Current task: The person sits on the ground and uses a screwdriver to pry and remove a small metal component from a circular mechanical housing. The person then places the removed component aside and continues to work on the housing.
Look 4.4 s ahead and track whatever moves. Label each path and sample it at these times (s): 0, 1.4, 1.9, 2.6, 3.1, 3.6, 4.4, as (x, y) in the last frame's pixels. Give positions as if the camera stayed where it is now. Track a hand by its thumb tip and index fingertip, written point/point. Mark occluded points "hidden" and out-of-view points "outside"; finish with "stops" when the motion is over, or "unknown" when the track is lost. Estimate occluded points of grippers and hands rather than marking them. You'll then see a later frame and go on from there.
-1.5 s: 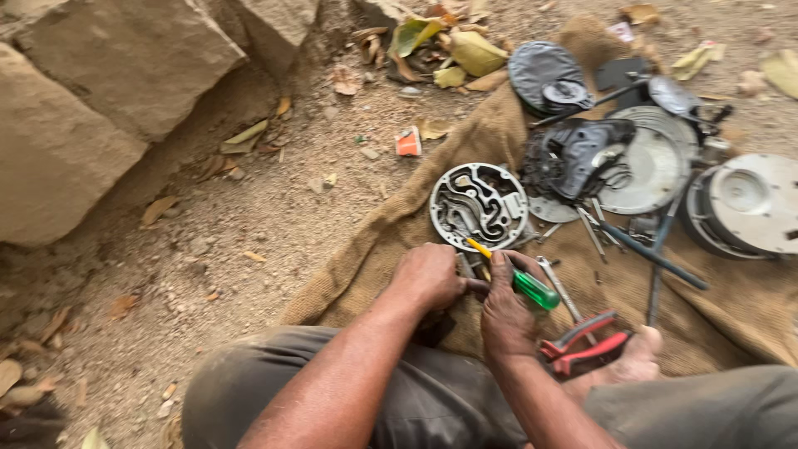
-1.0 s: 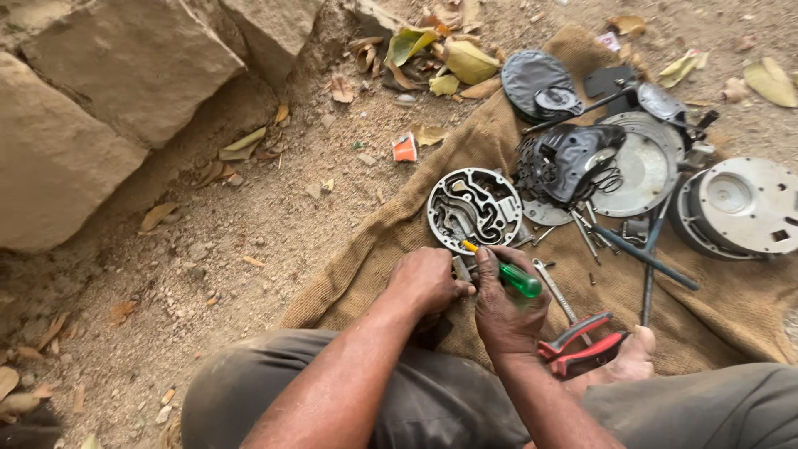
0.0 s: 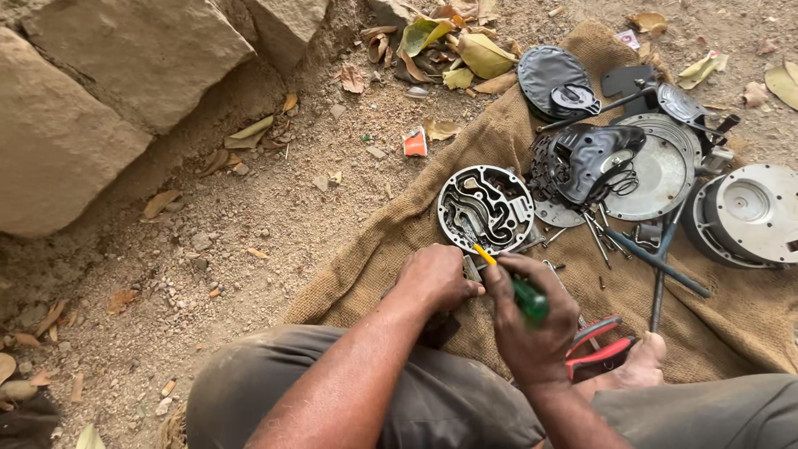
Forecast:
green-handled screwdriver with yellow shaft: (509, 281) (526, 268) (531, 263) (499, 287) (494, 290) (487, 278) (474, 287)
left hand: (481, 293)/(451, 282) (483, 292)/(454, 277) (479, 294)/(447, 280) (475, 290)/(450, 277) (474, 291)/(452, 276) (471, 288)/(451, 277) (458, 288)/(447, 278)
right hand: (493, 268)/(501, 259) (516, 255)/(518, 252) (527, 248)/(526, 244) (483, 283)/(490, 269) (479, 285)/(486, 271) (478, 279)/(478, 262) (467, 287)/(461, 272)

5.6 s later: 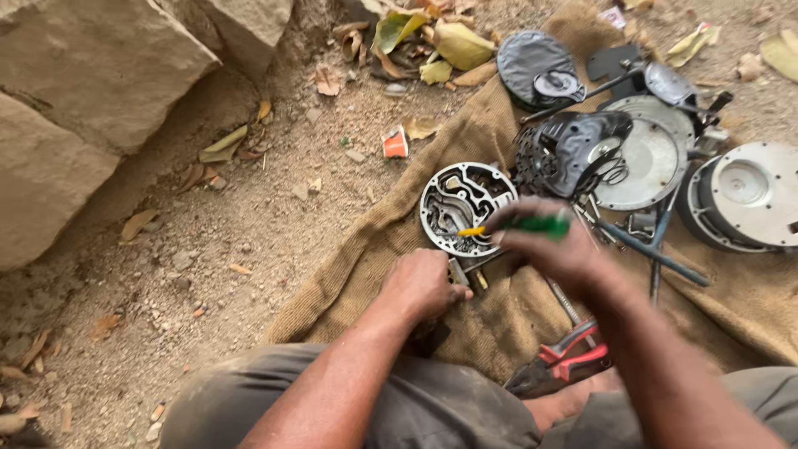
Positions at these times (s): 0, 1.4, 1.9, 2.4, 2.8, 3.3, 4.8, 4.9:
green-handled screwdriver with yellow shaft: (511, 227) (469, 287) (467, 285) (463, 280) (462, 279) (458, 279) (465, 281) (480, 273)
left hand: (471, 296)/(442, 276) (452, 292)/(444, 277) (444, 286)/(442, 276) (447, 288)/(445, 279) (447, 285)/(443, 277) (447, 283)/(442, 279) (445, 277)/(441, 267) (442, 278)/(435, 277)
right hand: (496, 242)/(490, 232) (458, 288)/(452, 272) (456, 288)/(453, 272) (455, 282)/(459, 261) (441, 276)/(448, 271) (433, 271)/(447, 264) (441, 274)/(447, 251) (455, 270)/(453, 254)

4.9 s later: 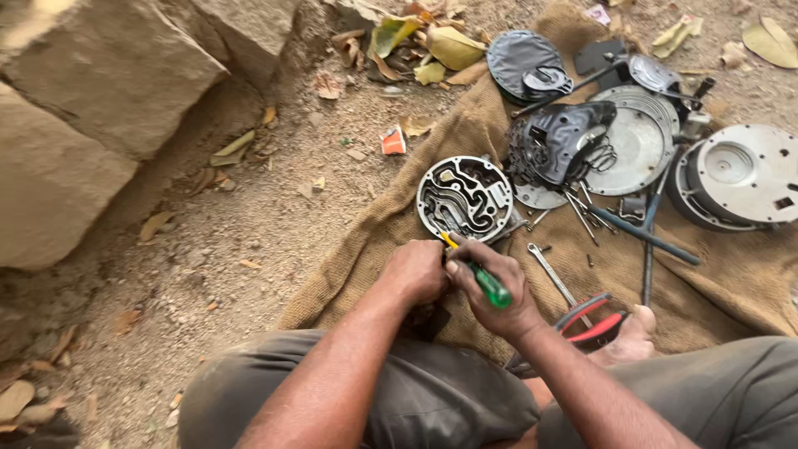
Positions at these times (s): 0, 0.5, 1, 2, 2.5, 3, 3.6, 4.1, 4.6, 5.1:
green-handled screwdriver with yellow shaft: (475, 268) (474, 264) (459, 254) (453, 255) (572, 243) (551, 305) stops
round metal housing with winding channels: (464, 201) (462, 202) (463, 202) (467, 200) (460, 206) (483, 171) (460, 178) (461, 214) (464, 206) (453, 210)
dark greasy rag: (426, 321) (422, 325) (421, 327) (425, 323) (412, 323) (441, 281) (420, 263) (376, 276) (544, 291) (529, 225)
left hand: (439, 275)/(432, 275) (446, 279)/(438, 274) (442, 269)/(437, 279) (443, 278)/(442, 269) (474, 296)/(434, 267) (459, 188)/(444, 231) (394, 169)/(419, 185) (477, 281)/(444, 270) (519, 274)/(501, 253) (496, 330)/(468, 309)
right hand: (450, 266)/(448, 251) (450, 262)/(448, 258) (441, 255)/(447, 246) (437, 258)/(440, 236) (574, 252)/(568, 236) (549, 252)/(548, 234) (553, 243)/(555, 224) (557, 229)/(559, 210) (542, 253)/(543, 225) (525, 222)/(525, 196)

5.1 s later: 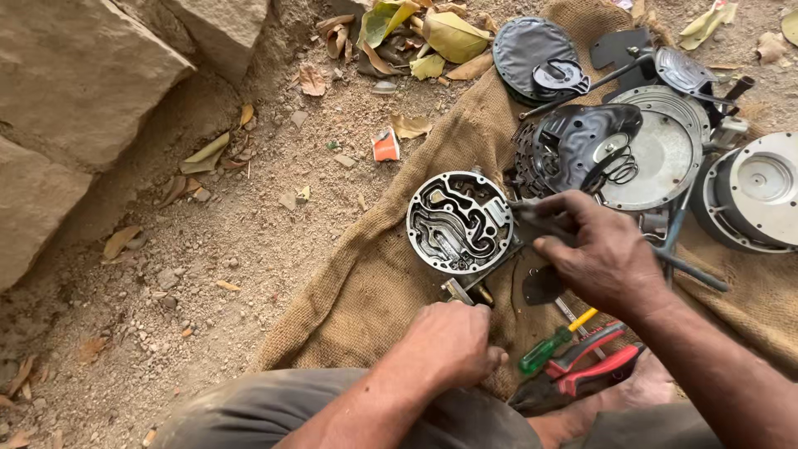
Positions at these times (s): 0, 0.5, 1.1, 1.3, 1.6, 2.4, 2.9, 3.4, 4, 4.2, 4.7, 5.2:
round metal housing with winding channels: (459, 223) (453, 214) (454, 207) (456, 212) (451, 209) (454, 211) (458, 213) (462, 221) (462, 215) (456, 222) (475, 188) (462, 221)
dark greasy rag: (542, 243) (521, 244) (502, 222) (501, 223) (483, 244) (465, 232) (464, 223) (469, 213) (617, 254) (601, 238) (606, 232) (602, 215)
left hand: (504, 356)/(475, 330) (486, 337)/(453, 324) (489, 342)/(489, 323) (481, 339)/(481, 321) (482, 341)/(459, 321) (473, 331)/(454, 316) (464, 280)/(403, 203) (467, 301)/(410, 207) (446, 303)/(455, 233) (438, 278)/(470, 227) (474, 204)/(455, 175) (368, 178)/(392, 205)
right hand: (539, 240)/(539, 211) (522, 232)/(516, 197) (413, 260)/(435, 196) (426, 259)/(434, 222) (497, 223)/(493, 213) (465, 247)/(456, 229) (487, 246)/(481, 230) (482, 255)/(473, 227) (646, 246)/(627, 219) (627, 232)/(612, 198) (636, 216)/(622, 185) (629, 207)/(615, 178)

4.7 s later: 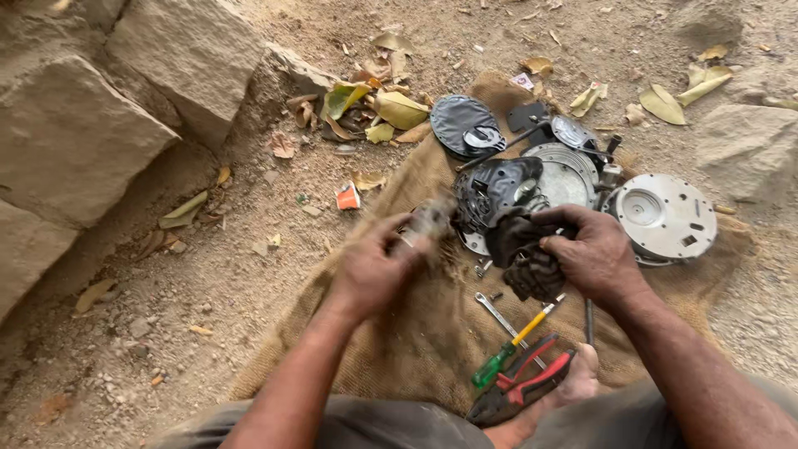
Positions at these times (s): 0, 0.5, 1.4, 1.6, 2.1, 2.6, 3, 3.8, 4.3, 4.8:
green-handled screwdriver with yellow shaft: (512, 344) (512, 344) (512, 344) (512, 344) (518, 330) (504, 231) (492, 242) (473, 256) (480, 253) (484, 257)
round metal housing with winding channels: (421, 228) (417, 259) (405, 269) (410, 266) (410, 266) (410, 266) (415, 268) (406, 271) stops
dark greasy rag: (525, 256) (519, 242) (519, 239) (480, 248) (281, 200) (311, 235) (281, 278) stops
left hand: (421, 241)/(405, 219) (332, 227)/(355, 249) (352, 249)/(317, 239) (427, 257)/(409, 225) (271, 198)/(268, 187) (320, 248)/(318, 235) (341, 269)/(334, 252) stops
right hand: (547, 242)/(534, 219) (541, 235)/(528, 214) (541, 225)/(532, 205) (498, 253)/(482, 235) (507, 378)/(489, 355) (501, 235)/(507, 213) (498, 237)/(510, 218) (483, 254)/(497, 236) (481, 253)/(498, 230) (476, 262)/(485, 255)

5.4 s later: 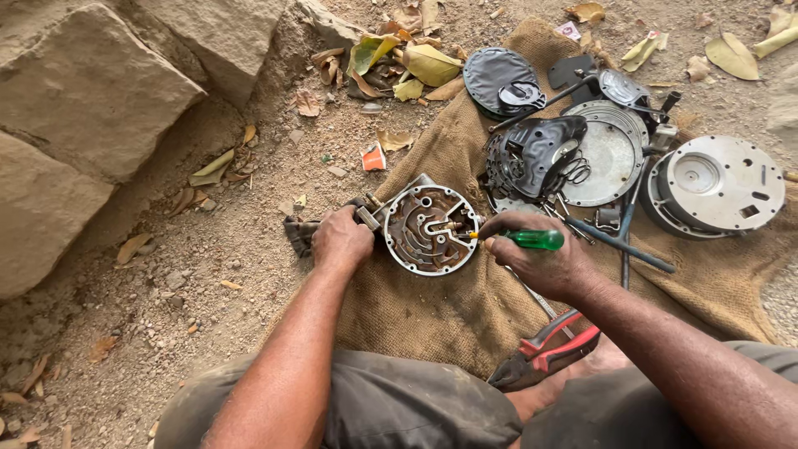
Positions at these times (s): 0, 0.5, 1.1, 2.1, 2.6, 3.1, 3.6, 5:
green-handled screwdriver with yellow shaft: (505, 237) (499, 241) (509, 234) (477, 318) (498, 249) (482, 205) (466, 212) (465, 205)
left hand: (359, 235)/(352, 214) (362, 232)/(357, 221) (366, 226)/(357, 216) (364, 226)/(356, 217) (367, 235)/(350, 216) (382, 228)/(353, 212) stops
right hand: (493, 245)/(488, 240) (481, 250)/(481, 244) (488, 236)/(484, 238) (487, 316)/(466, 308) (472, 257)/(472, 261) (458, 212)/(459, 218) (448, 228)/(453, 222) (441, 223)/(458, 229)

